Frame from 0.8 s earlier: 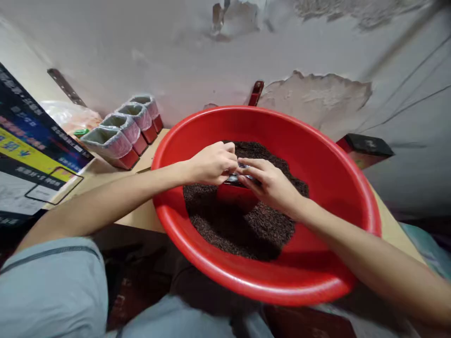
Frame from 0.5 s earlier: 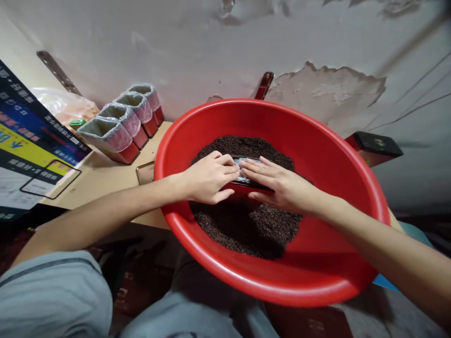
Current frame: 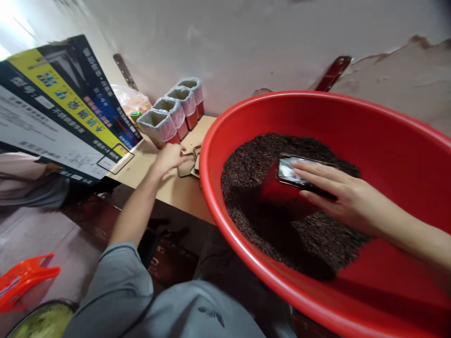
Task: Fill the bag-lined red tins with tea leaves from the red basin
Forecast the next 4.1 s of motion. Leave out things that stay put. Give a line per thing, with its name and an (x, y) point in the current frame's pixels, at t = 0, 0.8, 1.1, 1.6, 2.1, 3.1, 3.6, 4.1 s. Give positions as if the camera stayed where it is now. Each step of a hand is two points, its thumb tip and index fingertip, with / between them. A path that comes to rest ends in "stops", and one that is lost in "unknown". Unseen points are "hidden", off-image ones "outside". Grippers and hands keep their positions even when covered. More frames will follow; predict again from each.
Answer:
red tea tin with plastic liner: (292, 191) (289, 186) (296, 192) (307, 192) (312, 195) (331, 183) outside hidden
black tin lid: (186, 165) (258, 166) (338, 167) (335, 170) (353, 181) (349, 183) hidden hidden
right hand: (303, 191)/(291, 169) (305, 191)/(294, 172) (311, 194)/(298, 184) (321, 195)/(305, 189) (351, 154)/(328, 140) (318, 200)/(363, 144) (409, 214)/outside unknown

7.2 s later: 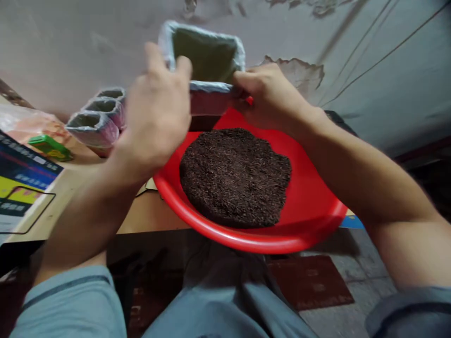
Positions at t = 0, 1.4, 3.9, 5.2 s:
red tea tin with plastic liner: (203, 75) (257, 132) stops
dark loose tea leaves: (235, 178) (235, 178) (265, 104) (241, 183)
left hand: (184, 100)/(183, 77) (226, 165)/(219, 168) (268, 88)/(266, 88) (238, 184)/(224, 186)
right hand: (237, 99)/(228, 101) (252, 168)/(259, 172) (286, 79)/(274, 89) (243, 178)/(244, 188)

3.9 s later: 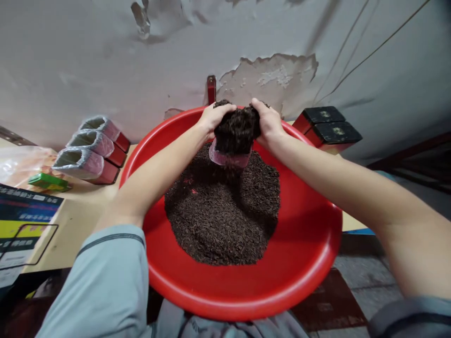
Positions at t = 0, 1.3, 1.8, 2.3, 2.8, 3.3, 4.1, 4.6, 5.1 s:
dark loose tea leaves: (237, 124) (225, 204) (224, 222) (242, 123) (221, 212) (221, 212) (217, 173) (235, 134) (222, 221)
left hand: (235, 109)/(235, 106) (219, 208)/(210, 206) (224, 198)/(224, 199) (238, 117)/(240, 110) (220, 132)/(204, 116) (216, 177)/(211, 174) (201, 157)/(202, 152) (227, 101)/(239, 103) (213, 181)/(197, 160)
right hand: (254, 95)/(247, 103) (224, 201)/(230, 207) (227, 192)/(220, 197) (252, 101)/(244, 110) (244, 145)/(244, 139) unknown

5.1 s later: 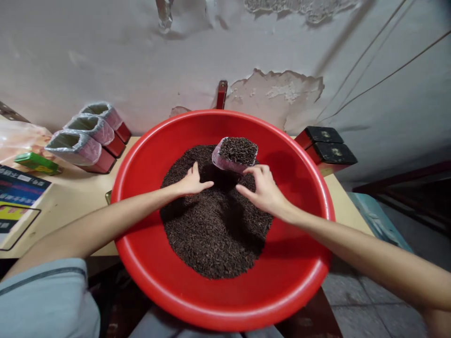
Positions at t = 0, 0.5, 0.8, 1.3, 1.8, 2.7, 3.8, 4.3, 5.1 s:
red tea tin with plastic liner: (235, 158) (230, 160) (208, 179) (209, 176) (203, 183) (190, 178) (186, 182) (181, 185) (180, 184)
left hand: (212, 183)/(198, 160) (223, 174)/(223, 129) (202, 195)/(202, 146) (203, 194)/(205, 148) (198, 196)/(204, 154) (192, 195)/(192, 157) (174, 153)/(182, 174) (175, 156)/(180, 173) (171, 160)/(166, 171)
right hand: (237, 185)/(242, 172) (230, 174)/(238, 135) (211, 193)/(212, 149) (212, 194)/(212, 150) (206, 195)/(205, 155) (196, 194)/(195, 148) (179, 172)/(181, 163) (183, 199)/(169, 170) (182, 204)/(170, 175)

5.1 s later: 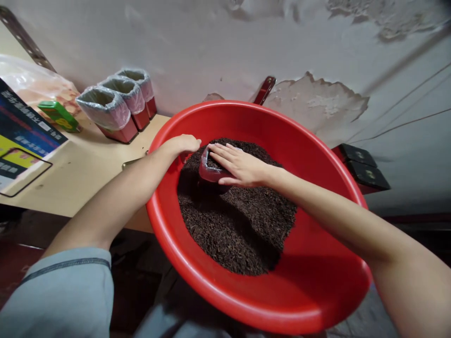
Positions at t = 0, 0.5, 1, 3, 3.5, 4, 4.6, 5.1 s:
red tea tin with plastic liner: (213, 167) (219, 167) (220, 164) (235, 170) (233, 178) (241, 179) (250, 171) (249, 176)
left hand: (203, 142)/(192, 153) (211, 136)/(212, 161) (205, 138)/(213, 129) (230, 184)/(223, 157) unknown
right hand: (215, 187)/(203, 156) (230, 143)/(217, 131) (240, 147)/(241, 138) (243, 150)/(227, 134) (233, 167)/(213, 144) (240, 165)/(219, 139) (254, 151)/(250, 122) (253, 161)/(243, 127)

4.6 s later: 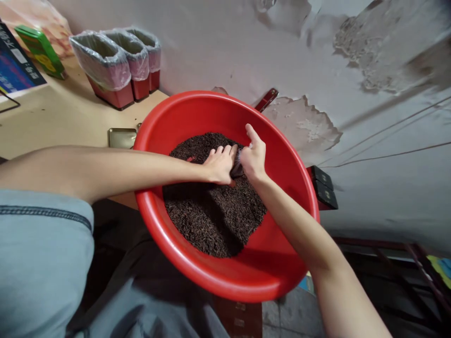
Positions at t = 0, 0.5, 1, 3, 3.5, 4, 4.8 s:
red tea tin with plastic liner: (236, 165) (234, 169) (230, 170) (238, 178) (240, 178) stops
black tin lid: (122, 138) (122, 138) (122, 138) (116, 104) (256, 177) (256, 158) (246, 164)
left hand: (231, 182)/(238, 145) (224, 171)/(222, 154) (220, 169)/(239, 159) (99, 92)/(90, 78) (244, 167)/(269, 168) (246, 180)/(253, 164) (241, 176)/(253, 159)
right hand: (244, 148)/(247, 121) (241, 157)/(241, 122) (240, 160)/(232, 134) (226, 147)/(233, 146) unknown

